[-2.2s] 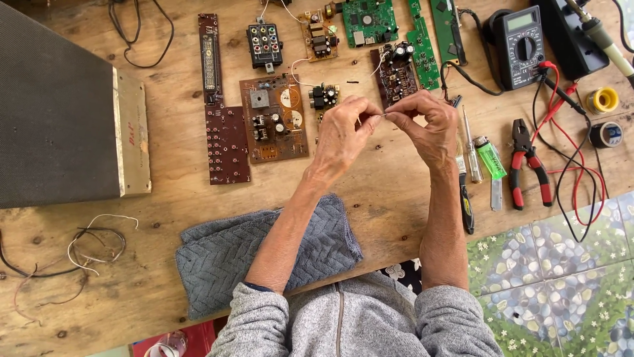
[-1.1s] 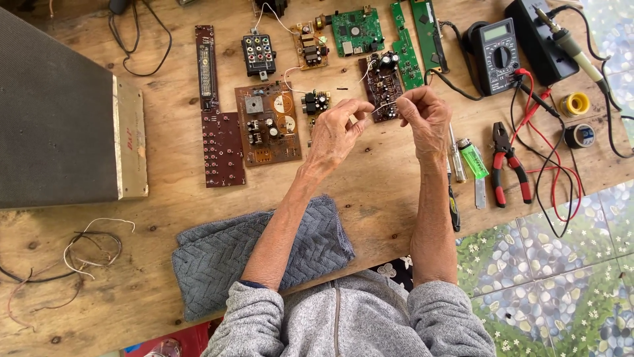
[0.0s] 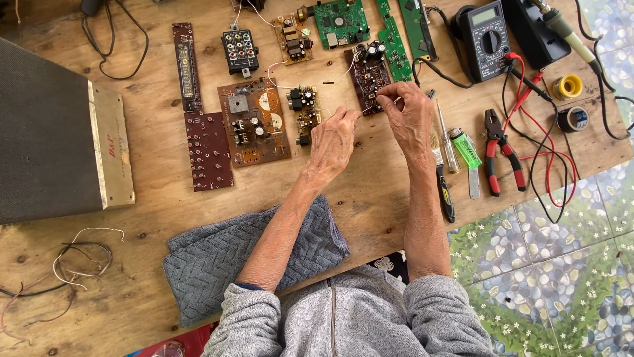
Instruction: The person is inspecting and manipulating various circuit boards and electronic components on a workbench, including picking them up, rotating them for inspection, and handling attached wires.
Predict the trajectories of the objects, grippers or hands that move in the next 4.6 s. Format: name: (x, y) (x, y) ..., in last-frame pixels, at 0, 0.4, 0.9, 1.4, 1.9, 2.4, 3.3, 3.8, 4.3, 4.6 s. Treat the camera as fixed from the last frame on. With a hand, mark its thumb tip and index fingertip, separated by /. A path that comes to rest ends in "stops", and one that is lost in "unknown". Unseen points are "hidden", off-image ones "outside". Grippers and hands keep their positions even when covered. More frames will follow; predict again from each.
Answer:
right hand: (377, 95)/(379, 94) (378, 94)/(380, 94) (379, 94)/(380, 93) (377, 94)/(378, 93) (376, 96)/(377, 95) (375, 95)/(376, 94) (366, 106)/(366, 103) (364, 103)/(362, 106) (363, 106)/(361, 108) (367, 101)/(365, 92)

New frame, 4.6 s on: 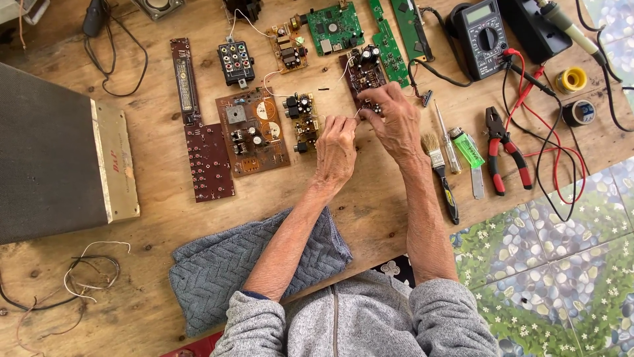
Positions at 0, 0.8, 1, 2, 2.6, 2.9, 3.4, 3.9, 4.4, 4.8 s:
left hand: (350, 132)/(354, 131) (353, 134)/(360, 126) (354, 133)/(359, 131) (352, 125)/(358, 117) (349, 124)/(354, 115) (349, 126)/(352, 112) (349, 126)/(354, 110) (349, 129)/(352, 106) stops
right hand: (362, 107)/(359, 99) (375, 99)/(374, 93) (371, 101)/(372, 94) (358, 109)/(375, 86) (366, 113)/(375, 95) (368, 120)/(376, 99) stops

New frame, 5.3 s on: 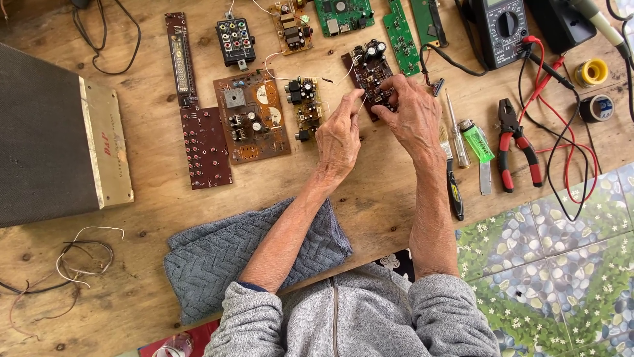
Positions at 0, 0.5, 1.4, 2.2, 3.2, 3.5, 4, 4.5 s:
left hand: (355, 115)/(363, 92) (355, 112)/(364, 89) (353, 112)/(362, 92) (358, 112)/(359, 109) (354, 109)/(351, 111) (352, 109)/(350, 112) stops

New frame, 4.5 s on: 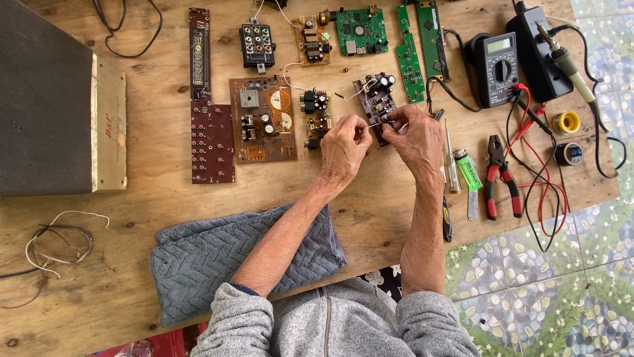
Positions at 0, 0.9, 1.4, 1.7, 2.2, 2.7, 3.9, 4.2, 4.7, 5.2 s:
right hand: (382, 127)/(391, 120) (381, 129)/(389, 120) (380, 132)/(386, 123) (380, 126)/(381, 118) (378, 127)/(379, 124) (377, 126)/(379, 123) (375, 134)/(376, 130) stops

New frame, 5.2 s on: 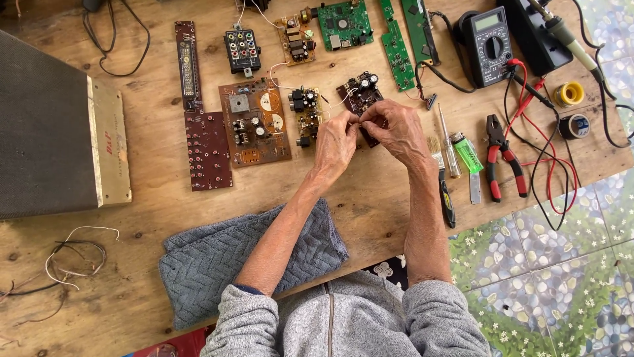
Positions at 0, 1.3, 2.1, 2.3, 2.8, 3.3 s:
left hand: (358, 126)/(363, 125) (357, 127)/(358, 100) (357, 129)/(363, 106) stops

